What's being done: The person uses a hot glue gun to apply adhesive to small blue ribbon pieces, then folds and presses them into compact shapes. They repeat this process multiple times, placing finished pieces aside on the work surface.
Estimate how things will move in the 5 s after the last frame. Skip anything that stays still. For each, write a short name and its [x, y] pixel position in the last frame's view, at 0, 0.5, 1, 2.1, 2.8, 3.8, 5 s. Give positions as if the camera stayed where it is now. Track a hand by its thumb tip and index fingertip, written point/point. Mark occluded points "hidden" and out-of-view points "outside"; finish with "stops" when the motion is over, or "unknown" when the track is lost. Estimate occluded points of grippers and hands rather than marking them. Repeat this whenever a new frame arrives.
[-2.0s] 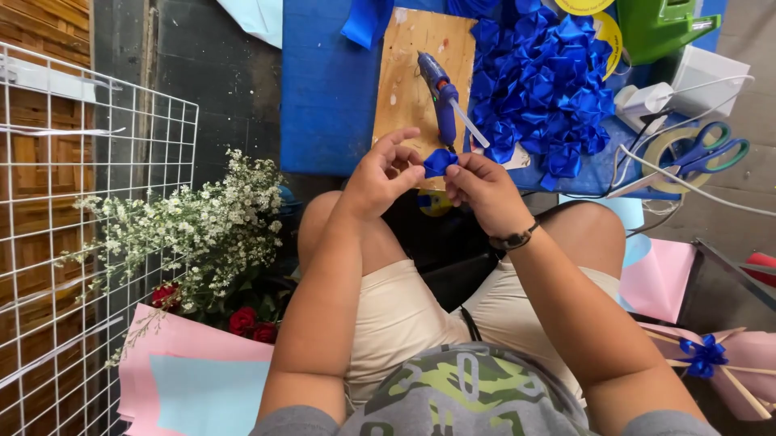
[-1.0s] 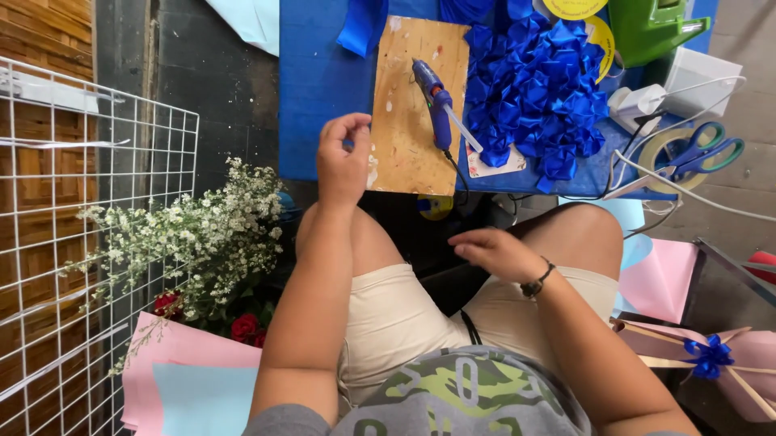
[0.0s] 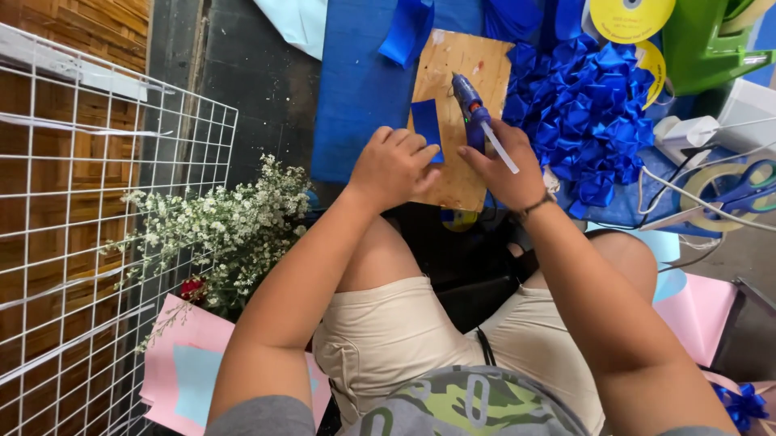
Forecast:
blue hot glue gun: [474, 111] [489, 118] [476, 125] [478, 137] [486, 159] [476, 130] [486, 107]
left hand: [438, 167]/[435, 152] [430, 161]/[423, 117] [435, 159]/[427, 112] [437, 158]/[429, 115] [437, 159]/[430, 116] [437, 161]/[430, 118] [413, 117]/[417, 114]
right hand: [457, 146]/[482, 125] [486, 150]/[485, 135] [466, 143]/[476, 135] [468, 155]/[486, 141] [477, 176]/[494, 161] [465, 145]/[478, 132] [471, 135]/[483, 126]

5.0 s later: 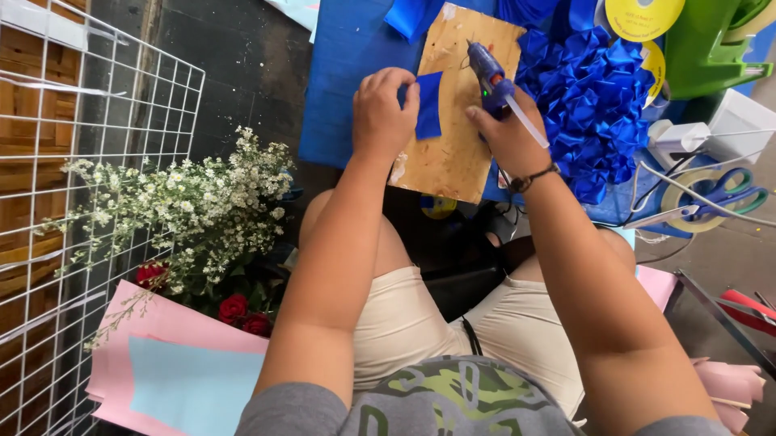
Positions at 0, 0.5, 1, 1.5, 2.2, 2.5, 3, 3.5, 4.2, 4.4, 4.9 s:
blue satin ribbon piece: [427, 105] [427, 136] [428, 137] [440, 152] [433, 148] [434, 148] [435, 148] [442, 145] stops
left hand: [412, 86]/[416, 82] [429, 114]/[431, 109] [430, 113]/[430, 109] [443, 135]/[446, 134] [425, 131]/[441, 139] [425, 136]/[436, 138] [425, 137]/[437, 138] [435, 146]/[447, 143] [430, 153]/[445, 144] [432, 152]/[448, 140] [441, 140]/[451, 125]
right hand: [471, 110]/[483, 101] [546, 202]/[557, 189] [590, 286]/[598, 266] [461, 146]/[459, 132] [465, 157]/[456, 145] [467, 159]/[454, 148] [466, 162]/[454, 149] [465, 161]/[456, 146] [472, 165]/[463, 135] [462, 162]/[457, 148] [462, 165]/[454, 143]

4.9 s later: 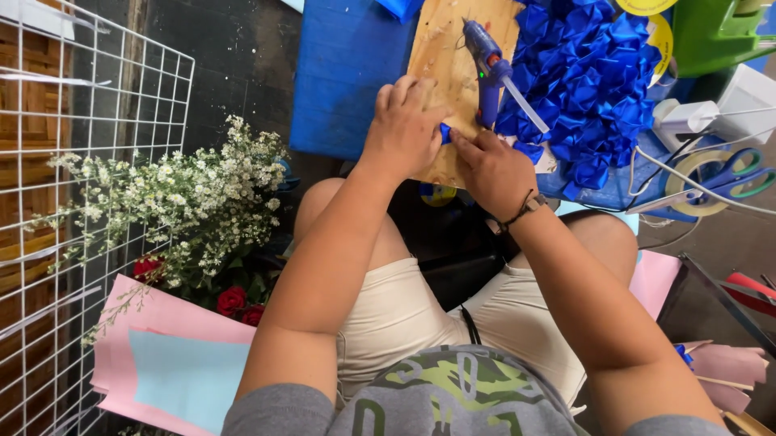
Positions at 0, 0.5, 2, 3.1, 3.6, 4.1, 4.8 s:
blue satin ribbon piece: [444, 133] [435, 121] [446, 111] [445, 106] [448, 108] [454, 106] [462, 113]
left hand: [438, 130]/[449, 114] [427, 113]/[426, 102] [456, 130]/[430, 67] [455, 128]/[425, 66] [456, 131]/[427, 70] [460, 133]/[438, 69] [463, 140]/[447, 71]
right hand: [460, 155]/[452, 133] [462, 179]/[461, 156] [465, 132]/[465, 135] [461, 135]/[461, 143] [471, 143]/[462, 144] [466, 134]/[468, 127] [470, 132]/[474, 137]

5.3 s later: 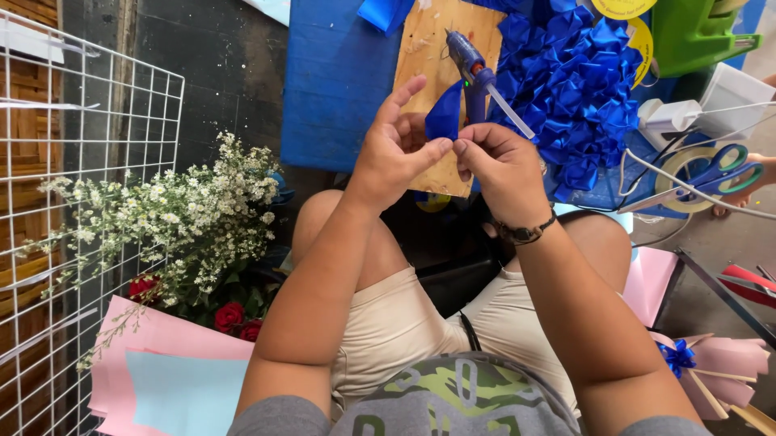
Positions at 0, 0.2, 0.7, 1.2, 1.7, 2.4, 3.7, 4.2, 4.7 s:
blue satin ribbon piece: [444, 116] [437, 124] [445, 138] [448, 145] [441, 141] [447, 149] [463, 147] [470, 155] [460, 140]
left hand: [449, 143]/[426, 79] [443, 144]/[428, 87] [443, 159]/[446, 108] [446, 159]/[447, 107] [444, 158]/[441, 104] [448, 170]/[449, 115] [451, 162]/[446, 110] [460, 169]/[463, 115] [451, 154]/[451, 110]
right hand: [459, 141]/[457, 148] [460, 148]/[455, 131] [467, 128]/[476, 105] [475, 133]/[475, 129] [472, 146]/[460, 144] [464, 158]/[459, 156] [482, 153]/[473, 157] [501, 160]/[490, 161] [485, 171]/[476, 148]

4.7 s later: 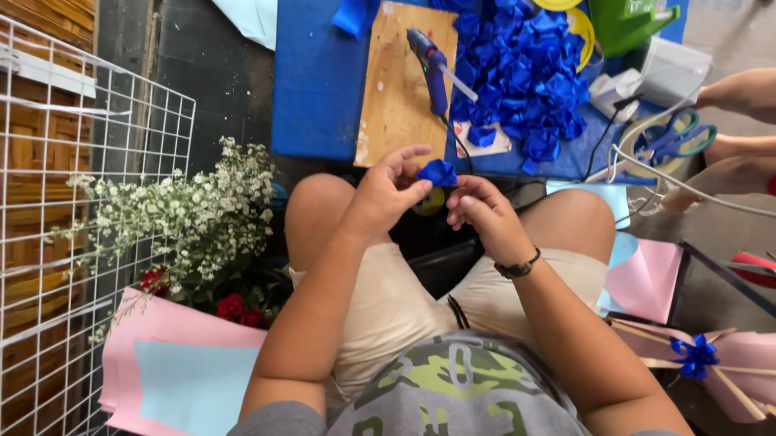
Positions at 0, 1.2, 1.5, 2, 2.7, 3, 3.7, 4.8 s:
blue hot glue gun: [432, 63] [432, 63] [432, 63] [432, 63] [432, 63] [462, 104] [466, 117] [465, 122]
blue satin ribbon piece: hidden hidden hidden hidden [376, 89] [409, 125] [416, 135] [421, 139]
left hand: [430, 186]/[428, 149] [370, 55]/[371, 32] [354, 88]/[354, 69] [331, 83]/[340, 68] [363, 112]/[367, 109] [410, 153]/[408, 152] [411, 161]/[408, 117] [416, 162]/[413, 114]
right hand: [463, 198]/[454, 179] [497, 82]/[482, 84] [481, 121]/[468, 119] [464, 214]/[462, 208] [491, 229]/[482, 227] [463, 156]/[490, 127] [460, 149]/[465, 139] [461, 146]/[474, 154]

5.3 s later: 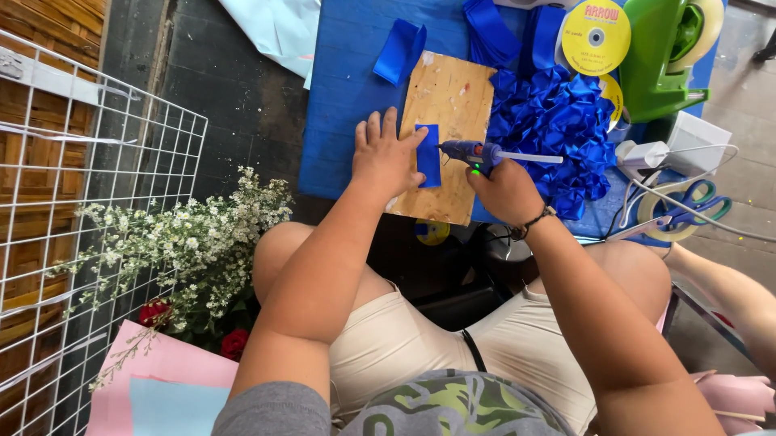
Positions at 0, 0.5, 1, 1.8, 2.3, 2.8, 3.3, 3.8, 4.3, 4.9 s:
blue hot glue gun: [475, 154] [476, 166] [476, 180] [504, 147] [480, 126] stops
blue satin ribbon piece: [428, 155] [428, 157] [428, 156] [427, 158] [426, 155] [427, 187] [427, 192] [425, 192] [429, 190] [437, 192]
left hand: [421, 178]/[422, 130] [422, 179]/[423, 131] [422, 179]/[423, 131] [409, 140]/[407, 127] [422, 140]/[418, 137] [441, 175]/[443, 174] [419, 179]/[424, 182] [417, 181]/[423, 180] [424, 177]/[431, 181] [431, 185]/[433, 185]
right hand: [473, 170]/[490, 195] [468, 181]/[491, 209] [468, 197]/[485, 201] [490, 173]/[492, 174] [455, 156]/[479, 142] [453, 187]/[452, 173] [459, 189]/[452, 181] [452, 202]/[445, 196] [454, 204]/[446, 195] [458, 208]/[452, 196]

